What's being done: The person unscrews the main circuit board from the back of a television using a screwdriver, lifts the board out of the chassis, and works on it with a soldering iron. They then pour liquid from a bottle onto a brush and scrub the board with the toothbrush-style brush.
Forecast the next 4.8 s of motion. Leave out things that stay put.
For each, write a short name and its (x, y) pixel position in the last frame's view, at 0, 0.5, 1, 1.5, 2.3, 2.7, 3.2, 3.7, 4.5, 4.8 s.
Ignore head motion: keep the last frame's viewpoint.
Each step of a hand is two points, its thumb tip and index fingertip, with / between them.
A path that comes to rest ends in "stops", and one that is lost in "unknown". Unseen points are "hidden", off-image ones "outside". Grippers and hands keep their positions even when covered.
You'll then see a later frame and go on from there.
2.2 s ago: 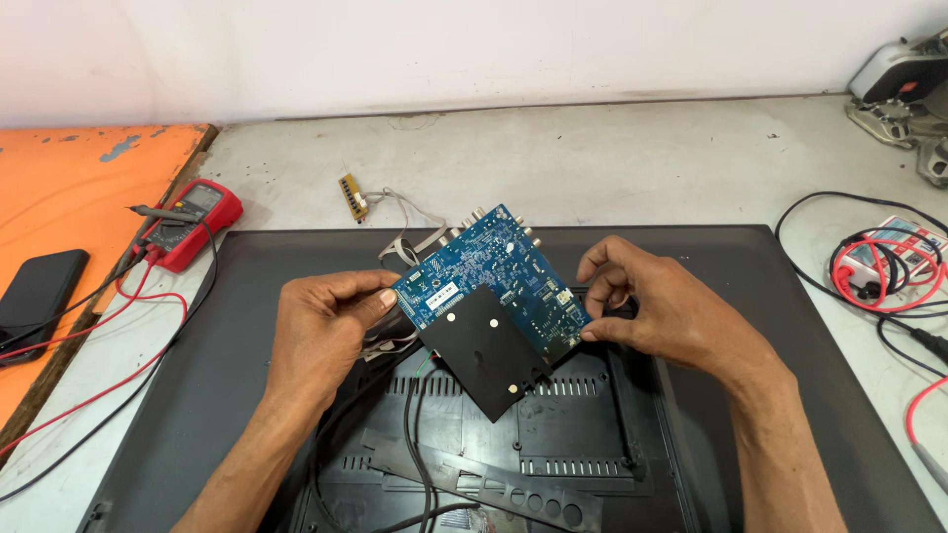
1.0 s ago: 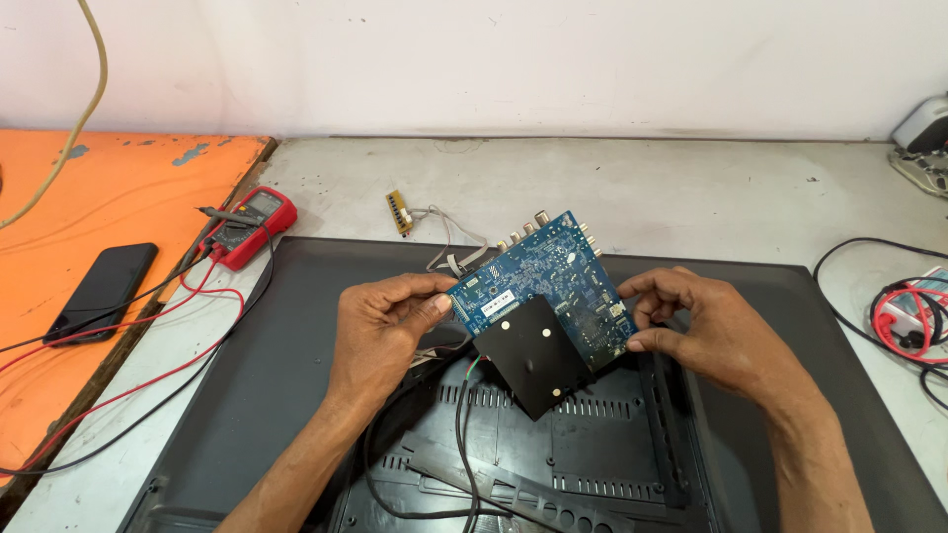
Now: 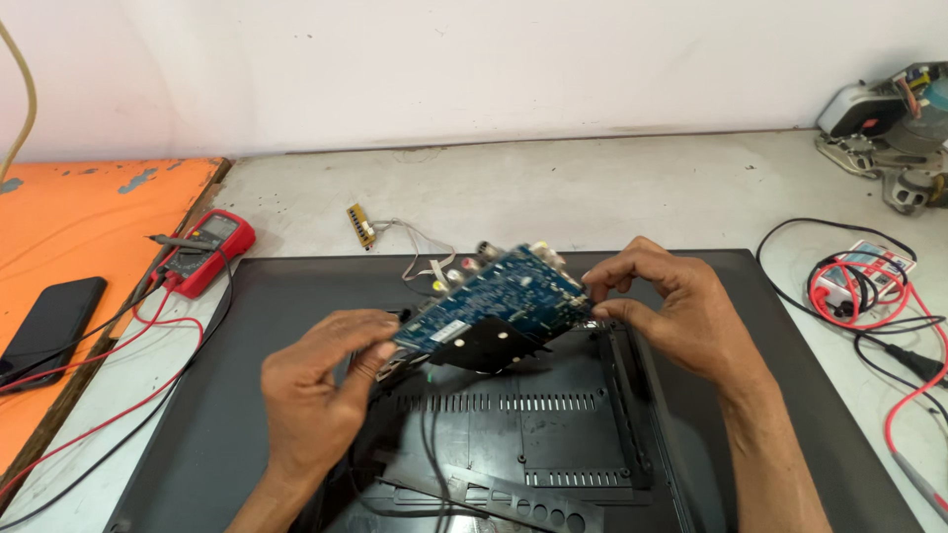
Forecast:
blue circuit board: (489, 311) (465, 287) (483, 282) (487, 281) (480, 279) (477, 286) (529, 390) (552, 407) (554, 413) (521, 396)
left hand: (391, 344)/(390, 326) (365, 326)/(367, 302) (408, 297)/(404, 253) (482, 356)/(521, 329) (501, 348)/(512, 329) (381, 279)/(382, 247) (441, 450)/(436, 425) (490, 501)/(492, 491) (508, 501)/(498, 484) (430, 462)/(425, 444)
right hand: (599, 315)/(590, 284) (578, 303)/(565, 262) (575, 304)/(565, 293) (579, 305)/(569, 296) (575, 298)/(565, 286) (579, 307)/(571, 297) (596, 322)/(584, 309) (604, 332)/(586, 317) (601, 325)/(580, 309) (593, 319)/(577, 306)

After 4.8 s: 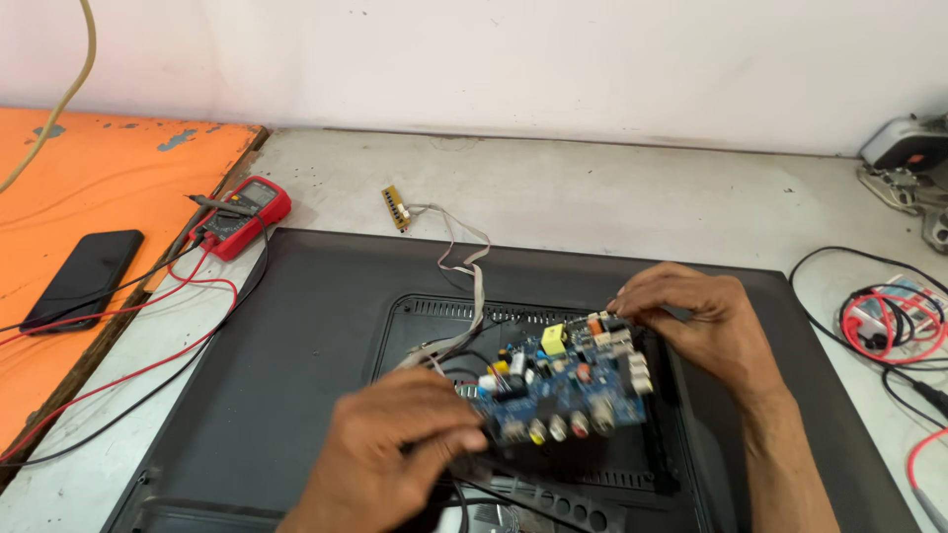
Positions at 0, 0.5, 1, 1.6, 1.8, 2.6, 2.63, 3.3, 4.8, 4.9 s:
blue circuit board: (560, 388) (535, 306) (532, 331) (540, 333) (538, 335) (531, 340) (531, 341) (520, 335) (513, 361) (515, 363)
left hand: (473, 440)/(469, 422) (451, 287)/(459, 275) (571, 424)/(603, 373) (549, 420)/(548, 404) (565, 438)/(545, 411) (540, 403)/(537, 403) (539, 402)/(537, 403) (528, 428)/(511, 426) (512, 404)/(516, 390) (514, 406)/(518, 391)
right hand: (632, 321)/(619, 306) (636, 327)/(627, 311) (628, 361)/(616, 344) (620, 368)/(620, 359) (619, 369)/(620, 358) (612, 368)/(622, 346) (608, 371)/(622, 352) (611, 306)/(641, 307) outside outside

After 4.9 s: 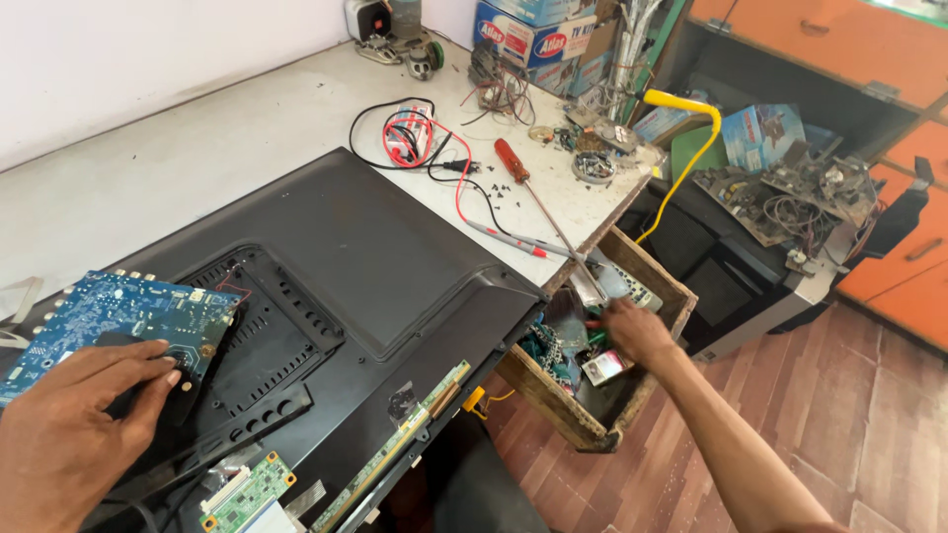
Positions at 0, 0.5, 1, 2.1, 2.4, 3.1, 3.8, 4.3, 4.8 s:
blue circuit board: (130, 341) (144, 326) (136, 330) (135, 329) (138, 331) (133, 329) (137, 326) (143, 326) (149, 326)
green-handled screwdriver: (598, 311) (690, 305) (633, 333) hidden hidden hidden hidden hidden hidden
gray piece of sandpaper: hidden hidden hidden hidden hidden hidden (642, 303) (692, 289) hidden
left hand: (168, 371)/(158, 358) (171, 370)/(169, 359) (163, 376)/(160, 364) (158, 376)/(155, 371) (162, 373)/(159, 368) (160, 372)/(157, 367) (160, 378)/(161, 371) (167, 365)/(167, 362) (176, 354)/(176, 347)
right hand: (605, 320)/(607, 315) (718, 322)/(712, 310) (649, 347)/(648, 328) (575, 385)/(592, 372) (581, 377)/(591, 373) (632, 339)/(627, 308) (647, 316)/(639, 306) (683, 302)/(674, 295) (651, 320)/(630, 296)

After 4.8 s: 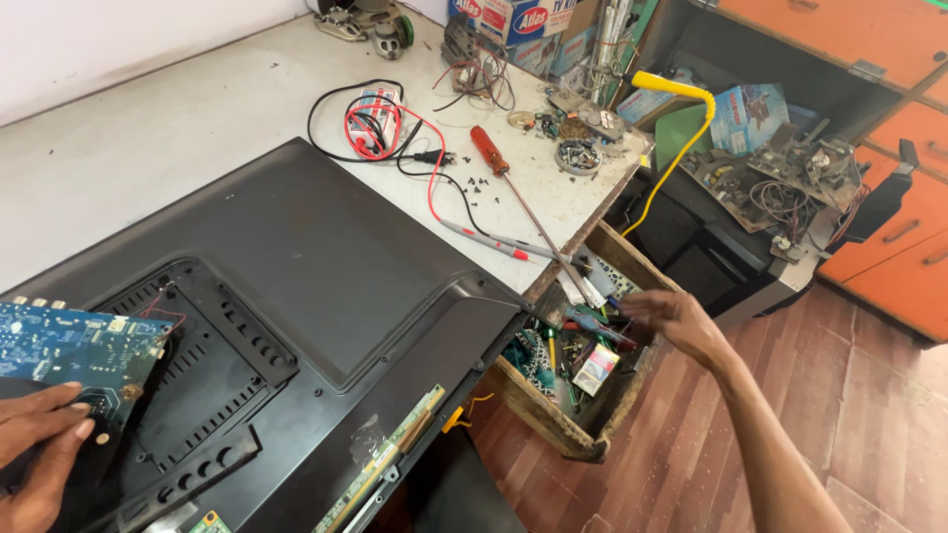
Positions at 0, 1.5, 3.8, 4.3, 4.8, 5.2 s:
blue circuit board: (62, 367) (98, 374) hidden hidden hidden (72, 363)
teal patterned cloth: (529, 358) (529, 358) (529, 358) (614, 312) (606, 325) (606, 325)
left hand: (100, 398)/(99, 390) (109, 359)/(98, 338) unknown
right hand: (645, 326)/(622, 301) (583, 335)/(573, 329) (566, 358)/(550, 343) (591, 354)/(581, 343) (574, 383)/(579, 344) (579, 386)/(584, 370)

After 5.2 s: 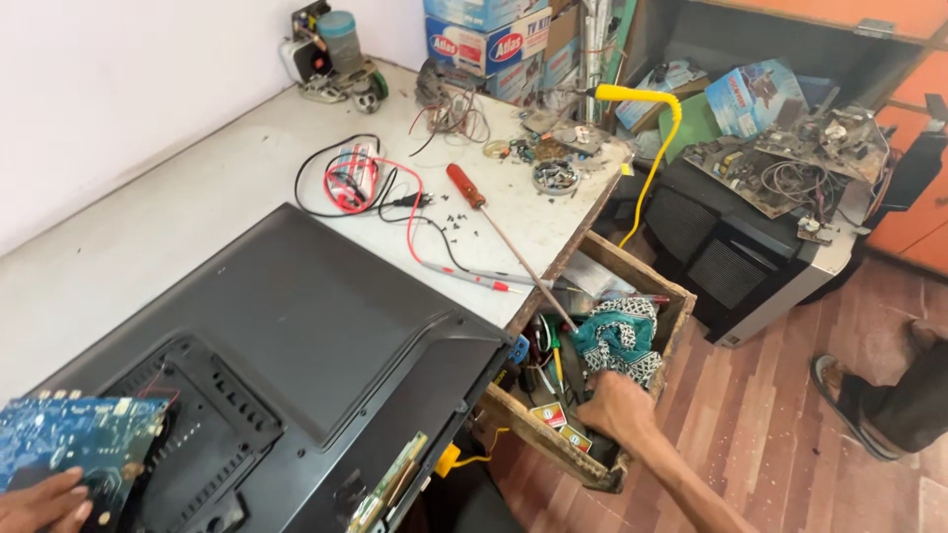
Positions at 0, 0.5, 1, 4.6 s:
blue circuit board: (71, 452) (79, 454) (85, 448) (98, 434)
left hand: (130, 442)/(125, 431) (151, 452)/(140, 432) (152, 439)/(150, 437) (106, 467)/(99, 457)
right hand: (589, 409)/(595, 391) (629, 410)/(604, 404) (623, 408)/(629, 397) (670, 343)/(658, 336)

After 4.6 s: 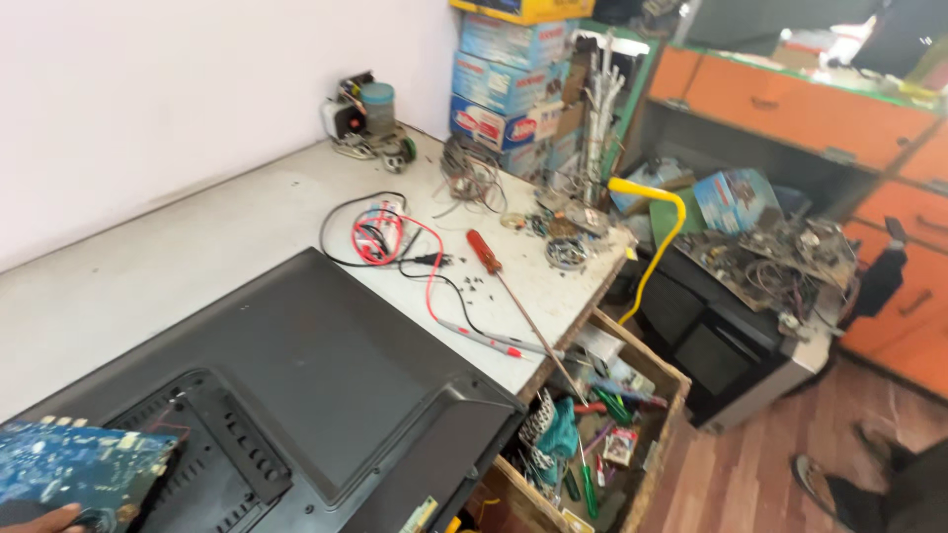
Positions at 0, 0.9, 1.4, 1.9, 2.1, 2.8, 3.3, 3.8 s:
blue circuit board: (77, 471) (4, 499) (25, 484) stops
metal tweezers: hidden (249, 390) (236, 421) (253, 418) (253, 418) (250, 428) (243, 414) (243, 419)
left hand: (78, 509)/(72, 498) outside outside/(93, 530) outside/(100, 532) outside outside/(103, 530) outside/(106, 528) outside/(108, 528)
right hand: (689, 426)/(676, 418) (199, 443)/(193, 429) (184, 465)/(174, 453) (203, 458)/(195, 451) (203, 459)/(194, 455) (198, 461)/(189, 456) (190, 463)/(180, 456) (189, 462)/(178, 457)

